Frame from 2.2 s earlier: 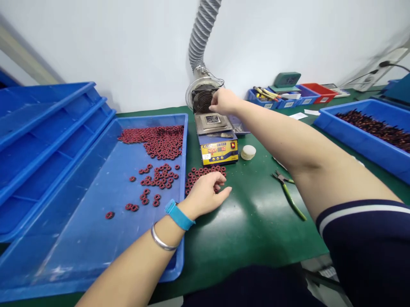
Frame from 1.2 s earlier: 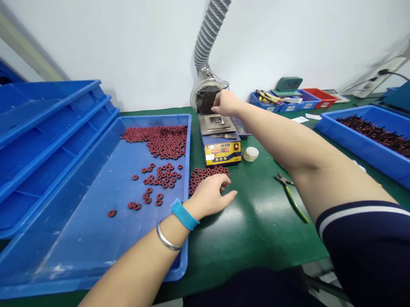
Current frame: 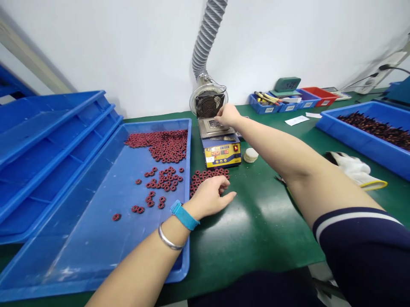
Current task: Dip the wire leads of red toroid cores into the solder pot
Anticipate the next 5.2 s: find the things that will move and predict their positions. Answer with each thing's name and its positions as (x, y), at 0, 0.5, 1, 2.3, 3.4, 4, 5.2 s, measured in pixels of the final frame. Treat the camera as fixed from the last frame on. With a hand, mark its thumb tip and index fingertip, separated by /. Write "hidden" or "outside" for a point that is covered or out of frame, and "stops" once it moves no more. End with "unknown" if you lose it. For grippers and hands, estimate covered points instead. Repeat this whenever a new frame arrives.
red toroid core: (216, 118) (227, 153) (223, 170) hidden hidden hidden hidden
red toroid core: hidden hidden hidden (230, 175) (238, 184) stops
left hand: (235, 194)/(230, 190) (235, 174)/(226, 170) (226, 173)/(221, 172) (198, 182)/(185, 170) (234, 173)/(227, 175) (238, 177)/(231, 183) (228, 171)/(224, 173)
right hand: (216, 119)/(218, 119) (226, 155)/(230, 152) (235, 191)/(234, 180) (229, 179)/(230, 175) (241, 188)/(236, 183) (239, 191)/(235, 185) (240, 188)/(235, 182)

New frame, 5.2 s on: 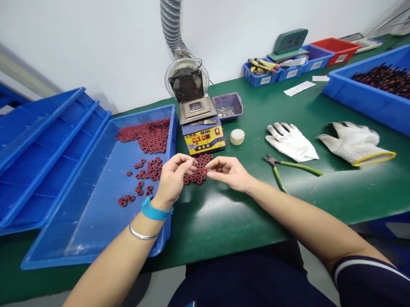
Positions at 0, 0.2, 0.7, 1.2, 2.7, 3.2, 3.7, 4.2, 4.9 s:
red toroid core: (206, 171) (212, 151) (193, 91) (192, 98) (196, 93) (196, 96) (198, 94) (199, 99) (214, 171)
left hand: (194, 159)/(193, 162) (193, 158)/(193, 162) (204, 171)/(201, 170) (206, 175)/(203, 172) (208, 179)/(204, 173) (207, 179)/(204, 173) (208, 180)/(205, 174) (208, 181)/(205, 174) (214, 180)/(212, 173)
right hand: (207, 176)/(206, 169) (212, 157)/(209, 151) (194, 93)/(192, 91) (195, 98)/(193, 98) (195, 93)/(196, 94) (198, 98)/(197, 97) (200, 97)/(200, 96) (202, 101)/(200, 100) (216, 175)/(219, 168)

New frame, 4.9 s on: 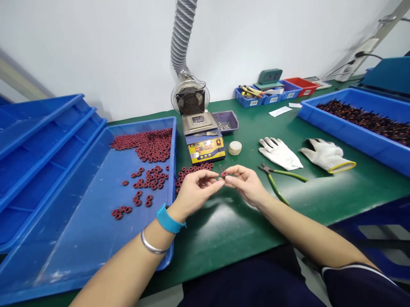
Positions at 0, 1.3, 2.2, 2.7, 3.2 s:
red toroid core: (223, 176) (176, 179) hidden hidden hidden
bunch of red toroid cores: hidden hidden (151, 177) (150, 169) (148, 162)
left hand: (224, 184)/(220, 178) (176, 187)/(175, 184) (157, 185)/(140, 181) unknown
right hand: (225, 179)/(226, 173) (225, 194)/(225, 187) (226, 197)/(227, 198) (225, 195)/(226, 197) (223, 202)/(224, 202)

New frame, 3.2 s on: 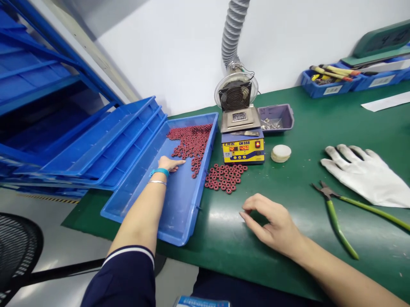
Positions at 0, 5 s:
bunch of red toroid cores: (190, 152) (194, 144)
left hand: (186, 162)/(177, 164) (157, 132)/(162, 139)

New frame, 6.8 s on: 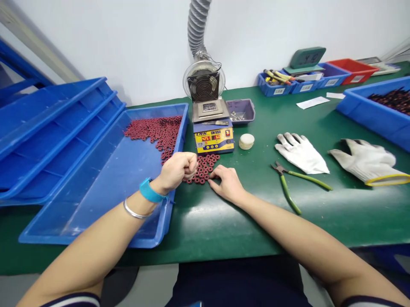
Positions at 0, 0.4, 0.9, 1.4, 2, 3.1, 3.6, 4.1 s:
red toroid core: hidden hidden (219, 170) (218, 178) (220, 174) (195, 95) (169, 145) (176, 146)
left hand: (194, 167)/(189, 171) (201, 169)/(195, 173) (217, 184)/(213, 170) (211, 160)/(201, 177) (199, 151)/(193, 166) (203, 179)/(199, 186) (195, 148)/(191, 145) (196, 148)/(194, 152)
right hand: (209, 181)/(210, 179) (206, 184)/(207, 178) (217, 175)/(215, 169) (217, 181)/(215, 177) (219, 177)/(218, 173) (204, 95)/(205, 95) (190, 149)/(197, 144) (193, 152)/(200, 146)

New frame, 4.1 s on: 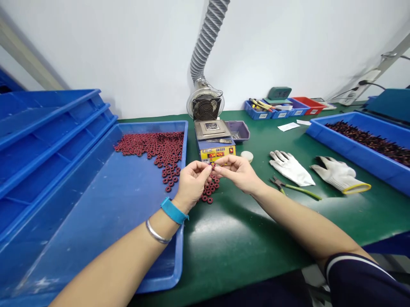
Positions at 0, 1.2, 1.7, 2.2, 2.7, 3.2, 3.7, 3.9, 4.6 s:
red toroid core: (213, 165) (207, 122) (206, 122) (216, 154) (174, 152) (152, 165) (131, 176) stops
red toroid core: hidden hidden hidden hidden hidden (221, 173) (223, 185) (226, 186) (230, 131)
left hand: (216, 166)/(210, 170) (209, 172)/(216, 172) (207, 186)/(212, 188) (220, 170)/(214, 172) (178, 155)/(172, 154) (150, 158)/(135, 159) (233, 195)/(216, 189) (232, 187)/(215, 194) (231, 191)/(221, 196)
right hand: (214, 170)/(216, 164) (208, 123)/(207, 121) (207, 122)/(206, 120) (214, 159)/(218, 154) (230, 176)/(230, 173) (222, 177)/(221, 174) (227, 189)/(220, 183) (227, 190)/(220, 186) (229, 133)/(229, 133)

